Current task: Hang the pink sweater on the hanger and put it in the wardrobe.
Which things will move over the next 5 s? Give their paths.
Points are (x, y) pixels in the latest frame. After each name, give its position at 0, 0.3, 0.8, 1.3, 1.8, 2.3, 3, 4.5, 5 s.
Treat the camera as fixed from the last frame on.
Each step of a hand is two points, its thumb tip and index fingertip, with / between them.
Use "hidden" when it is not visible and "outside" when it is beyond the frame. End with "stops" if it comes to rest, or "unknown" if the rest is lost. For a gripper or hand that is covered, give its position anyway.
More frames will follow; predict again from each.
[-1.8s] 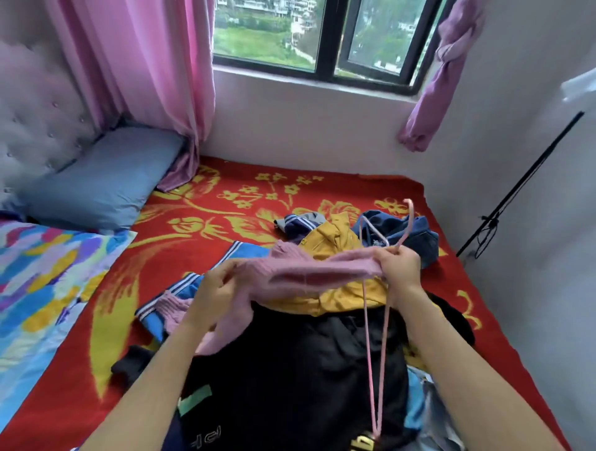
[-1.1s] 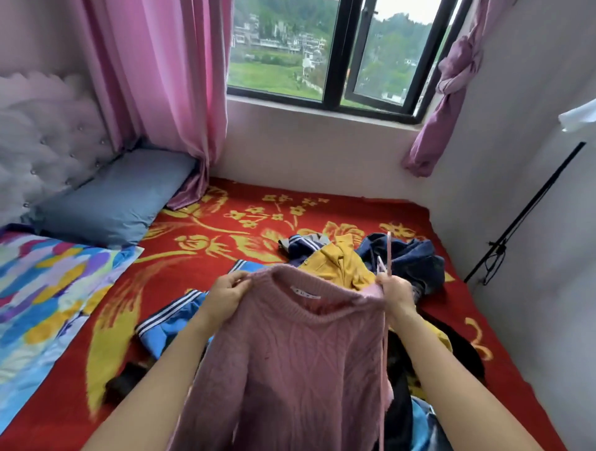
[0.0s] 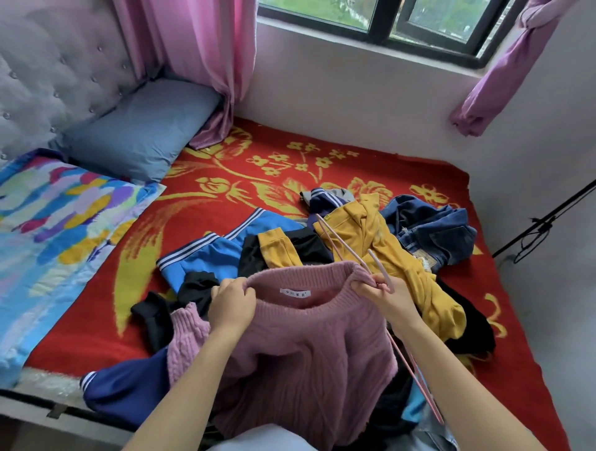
pink knit sweater: (298, 358) (296, 364) (301, 361) (297, 367) (308, 353) (300, 351) (285, 303) (280, 251) (293, 263)
light pink plastic hanger: (384, 302) (407, 287) (401, 282) (365, 294) (386, 282) (369, 266) (308, 154) (250, 90) (300, 118)
left hand: (246, 287)/(247, 294) (262, 291)/(270, 291) (273, 282)/(278, 283) (323, 272)/(308, 232) (301, 267)/(292, 269) (305, 248)/(295, 243) (228, 169)/(231, 150) (131, 104)/(142, 107) (210, 142)/(206, 122)
right hand: (353, 282)/(358, 293) (394, 268)/(389, 251) (402, 277)/(395, 275) (366, 292)/(357, 289) (392, 254)/(398, 270) (382, 239)/(377, 237) (356, 275)/(355, 272) (451, 173)/(481, 205) (396, 186)/(408, 187)

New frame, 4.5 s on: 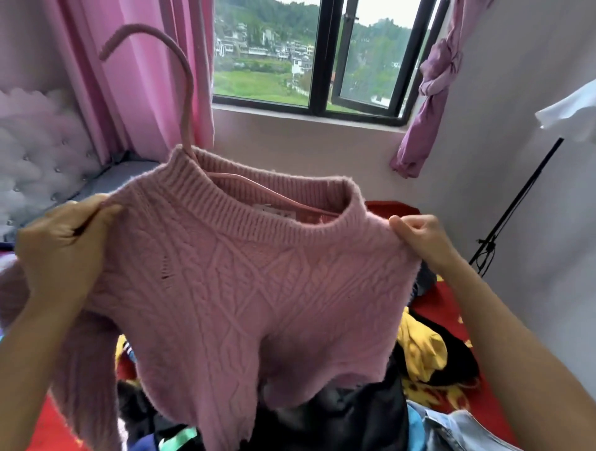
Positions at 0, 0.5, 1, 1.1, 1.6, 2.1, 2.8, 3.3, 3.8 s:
pink knit sweater: (242, 307) (259, 316) (249, 333) (242, 333) (213, 351) outside hidden hidden hidden
light pink plastic hanger: (200, 177) (245, 191) (274, 214) (270, 213) (219, 209) outside hidden hidden hidden
left hand: (96, 199)/(107, 200) (170, 220)/(165, 204) (131, 263)/(134, 239) (113, 269)/(117, 245) outside/(16, 303) unknown
right hand: (374, 218)/(404, 239) (336, 233)/(347, 232) (301, 235)/(301, 232) (299, 233)/(301, 231) (295, 245)/(293, 243) (131, 355)/(146, 344) unknown

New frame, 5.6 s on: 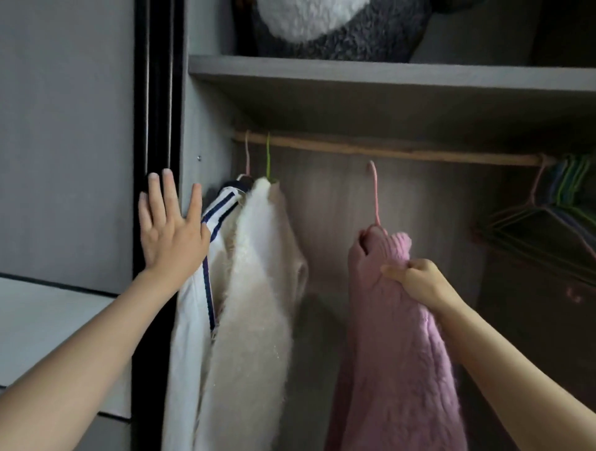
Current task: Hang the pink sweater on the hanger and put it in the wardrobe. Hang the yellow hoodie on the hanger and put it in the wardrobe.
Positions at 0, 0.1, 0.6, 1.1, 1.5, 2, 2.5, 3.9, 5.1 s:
pink knit sweater: (396, 358) (380, 318) (289, 273) (263, 290) (278, 283) (278, 283) (278, 283) hidden hidden
light pink plastic hanger: (377, 228) (371, 198) (299, 173) (288, 183) (290, 185) (290, 185) (290, 185) hidden hidden
pink plastic hanger with small hooks: (533, 212) (533, 212) (533, 212) (533, 212) (533, 212) (533, 212) (532, 222) outside hidden
left hand: (194, 223)/(190, 185) (188, 212)/(179, 165) (170, 204)/(165, 159) (169, 201)/(163, 154) (193, 212)/(188, 177) (341, 262)/(339, 245) (387, 288)/(387, 266) (495, 424)/(502, 435) unknown
right hand: (381, 269)/(382, 279) (372, 236)/(372, 243) (297, 196)/(301, 198) (264, 204)/(266, 215) (305, 205)/(315, 232) (473, 232)/(485, 235) outside outside unknown

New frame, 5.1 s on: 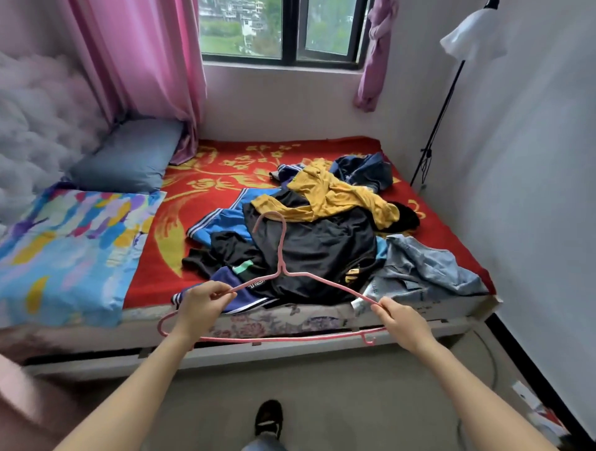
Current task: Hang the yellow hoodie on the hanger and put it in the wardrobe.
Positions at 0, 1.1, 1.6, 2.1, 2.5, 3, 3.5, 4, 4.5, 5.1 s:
pink plastic hanger with small hooks: (281, 290) (318, 240) (319, 246) stops
yellow hoodie: (328, 193) (328, 193) (328, 193) (336, 197) (336, 187) (303, 172) (233, 178) (222, 219) (228, 221) (239, 203)
left hand: (231, 296)/(232, 294) (298, 220)/(296, 219) (306, 203)/(303, 204) (300, 205)/(298, 206) (301, 201)/(300, 201) (273, 170)/(262, 163) (215, 122)/(209, 103) (206, 172)/(207, 158) (227, 184)/(217, 162) (231, 172)/(229, 176)
right hand: (372, 305)/(379, 317) (374, 230)/(373, 232) (369, 203)/(373, 203) (376, 208)/(380, 210) (374, 188)/(375, 189) (303, 128)/(308, 128) (250, 105)/(255, 115) (240, 172)/(243, 172) (232, 186)/(228, 177) (242, 149)/(242, 145)

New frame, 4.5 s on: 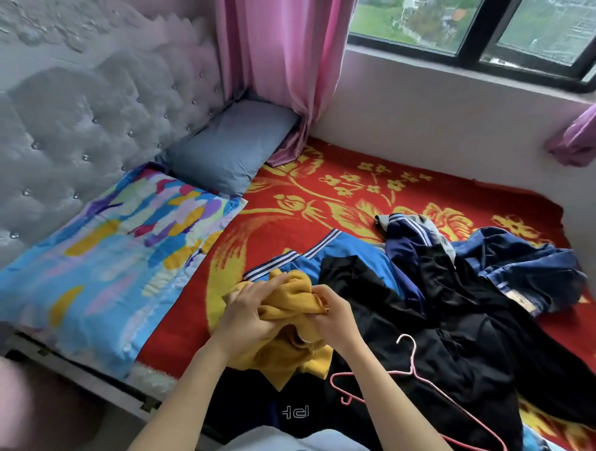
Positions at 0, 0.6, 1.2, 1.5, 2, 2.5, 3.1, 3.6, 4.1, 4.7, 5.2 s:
yellow hoodie: (284, 325) (309, 304) (274, 295) (277, 297) (291, 297) (298, 318) (298, 323) (300, 320) (293, 326) (336, 271) (356, 306)
left hand: (292, 322)/(289, 270) (306, 306)/(303, 291) (223, 261)/(223, 253) (211, 286)/(212, 288) (237, 242)/(234, 236) (287, 293)/(288, 292) (320, 305)/(336, 296) (314, 325)/(315, 321) (289, 353)/(288, 341) (324, 202)/(328, 206) (307, 266)/(312, 259)
right hand: (303, 309)/(302, 292) (344, 253)/(346, 252) (316, 225)/(326, 221) (323, 235)/(333, 233) (370, 235)/(366, 231) (374, 293)/(373, 286) (343, 328)/(341, 308) (331, 338)/(336, 341) (316, 356)/(323, 357) (389, 237)/(406, 234) (397, 279)/(407, 278)

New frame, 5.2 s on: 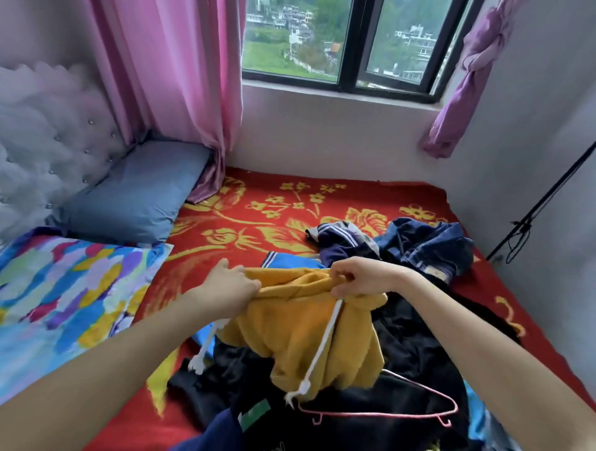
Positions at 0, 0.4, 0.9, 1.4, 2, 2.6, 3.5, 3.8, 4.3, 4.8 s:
pink plastic hanger with small hooks: (380, 389) (380, 389) (380, 389) (380, 389) (374, 384) (372, 403) (413, 279) (356, 293) (353, 280) (340, 297)
yellow hoodie: (303, 325) (305, 333) (280, 294) (280, 341) (299, 347) (295, 343) (289, 361) (283, 357) (254, 358) (258, 357)
left hand: (244, 301)/(248, 292) (249, 358)/(253, 348) (220, 252)/(231, 246) (247, 324)/(259, 315) (282, 343)/(273, 342) (271, 359)/(263, 359) (272, 343)/(265, 338) (275, 325)/(274, 314) (272, 302)/(276, 291) (264, 289)/(254, 251)
right hand: (328, 290)/(336, 287) (332, 280)/(333, 274) (321, 239)/(324, 232) (316, 299)/(319, 293) (374, 362)/(377, 367) (363, 372)/(373, 377) (395, 252)/(404, 273) (346, 259)/(354, 283) (341, 233)/(346, 259) (351, 252)/(339, 274)

